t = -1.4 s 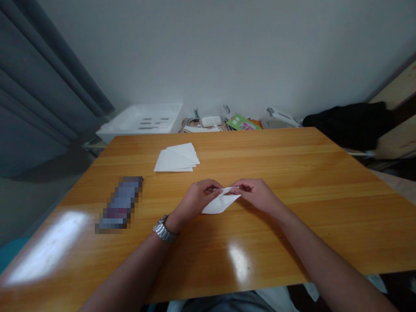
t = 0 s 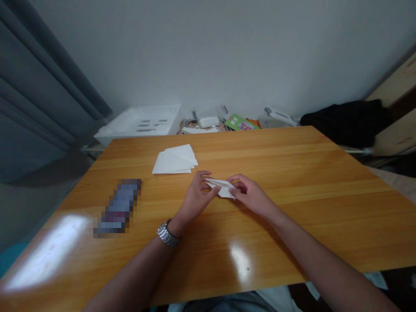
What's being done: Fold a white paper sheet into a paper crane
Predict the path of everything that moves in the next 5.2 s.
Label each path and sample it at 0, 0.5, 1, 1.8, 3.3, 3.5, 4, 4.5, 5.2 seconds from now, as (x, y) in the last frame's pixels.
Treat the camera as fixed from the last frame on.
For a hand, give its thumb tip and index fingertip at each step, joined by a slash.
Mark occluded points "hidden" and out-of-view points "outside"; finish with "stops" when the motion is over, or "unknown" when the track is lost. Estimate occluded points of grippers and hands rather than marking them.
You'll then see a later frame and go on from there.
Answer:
folded white origami paper: (223, 188) (224, 196) (223, 200) (222, 197) (221, 189) stops
left hand: (220, 187)/(212, 176) (222, 190)/(221, 189) (222, 192)/(222, 192) (221, 192)/(220, 191) (219, 185)/(218, 186) stops
right hand: (229, 191)/(228, 184) (227, 190)/(226, 193) (226, 193)/(222, 194) (226, 192)/(224, 191) (228, 188)/(226, 184) stops

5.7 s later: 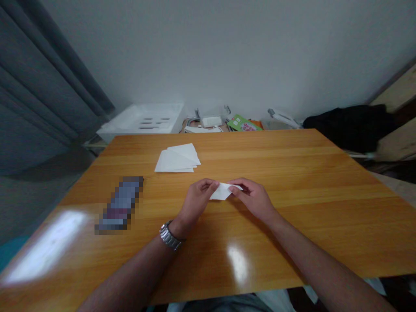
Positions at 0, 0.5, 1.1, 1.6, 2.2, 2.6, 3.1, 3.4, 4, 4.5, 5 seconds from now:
right hand: (230, 188)/(228, 186) (230, 188)/(227, 186) (235, 185)/(232, 184) (234, 186)/(232, 184) (237, 182)/(233, 181) (234, 185)/(229, 182) (236, 182)/(233, 186) (236, 182)/(233, 184) (233, 184)/(232, 186) (233, 184)/(229, 186) (228, 190)/(229, 196)

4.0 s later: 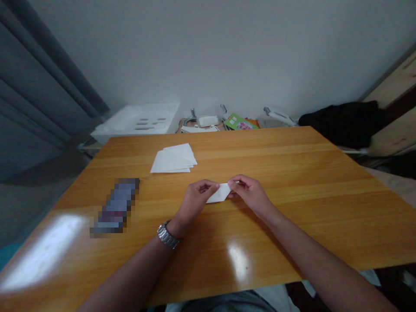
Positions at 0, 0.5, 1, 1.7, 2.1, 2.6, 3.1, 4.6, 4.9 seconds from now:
folded white origami paper: (221, 192) (221, 191) (221, 197) (220, 196) (219, 197) (219, 191) (221, 196) (221, 184) (221, 184)
left hand: (220, 185)/(220, 188) (219, 183)/(217, 189) (220, 187)/(220, 192) (219, 187)/(219, 190) (220, 188)/(219, 188) (213, 181)/(214, 184) (214, 180)/(215, 183) (222, 196)/(221, 185) (223, 200)/(221, 185)
right hand: (229, 183)/(228, 185) (230, 183)/(226, 186) (225, 190)/(226, 195) (233, 193)/(222, 189) (224, 193)/(221, 198) (224, 193)/(224, 197) (222, 191)/(223, 198) (223, 192)/(219, 179) (223, 195)/(221, 179)

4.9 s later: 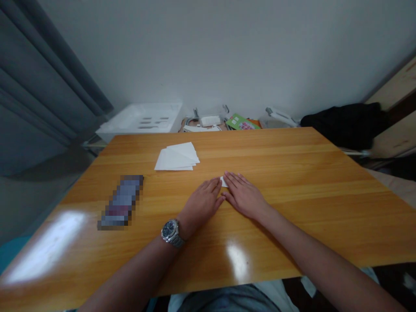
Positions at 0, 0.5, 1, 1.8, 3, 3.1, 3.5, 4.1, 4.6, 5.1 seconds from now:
folded white origami paper: (223, 182) (223, 182) (223, 181) (230, 182) (223, 200) (225, 202) (225, 202) (220, 197) (220, 199) (224, 192)
left hand: (224, 198)/(223, 183) (213, 199)/(212, 184) (226, 201)/(227, 185) (232, 200)/(235, 185) (228, 188)/(226, 187) (230, 189)/(226, 189) (228, 187)/(227, 190) (223, 182)/(221, 185) (222, 180)/(220, 182) (219, 177)/(217, 182)

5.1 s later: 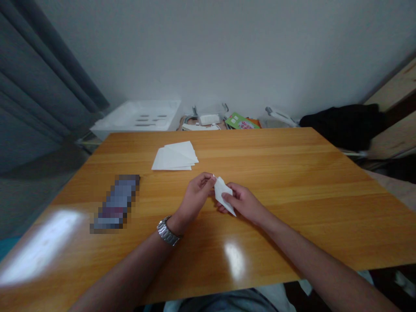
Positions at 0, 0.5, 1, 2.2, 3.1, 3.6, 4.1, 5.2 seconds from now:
folded white origami paper: (223, 193) (223, 190) (228, 187) (224, 181) (224, 182) (221, 183) stops
left hand: (218, 178)/(216, 183) (214, 175)/(217, 183) (212, 179)/(215, 174) (222, 201)/(225, 184) (226, 200)/(229, 187) (215, 189)/(217, 185) (214, 185)/(216, 178) (216, 193)/(221, 183)
right hand: (221, 194)/(222, 195) (223, 193)/(223, 195) (226, 189)/(227, 190) (227, 197)/(226, 178) (238, 196)/(233, 182) (229, 186)/(227, 185) (230, 182)/(227, 183) (230, 186)/(226, 186)

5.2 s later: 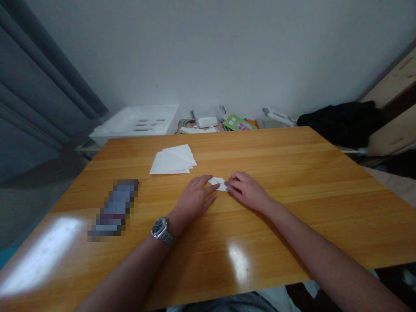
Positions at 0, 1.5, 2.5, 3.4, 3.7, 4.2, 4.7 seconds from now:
left hand: (215, 196)/(220, 186) (218, 198)/(217, 185) (214, 191)/(218, 189) (219, 200)/(225, 188) (219, 198)/(223, 190) (222, 193)/(221, 192) (221, 193)/(221, 194)
right hand: (228, 189)/(224, 188) (224, 199)/(217, 191) (226, 191)/(223, 190) (228, 187)/(225, 187) (227, 192)/(225, 192) stops

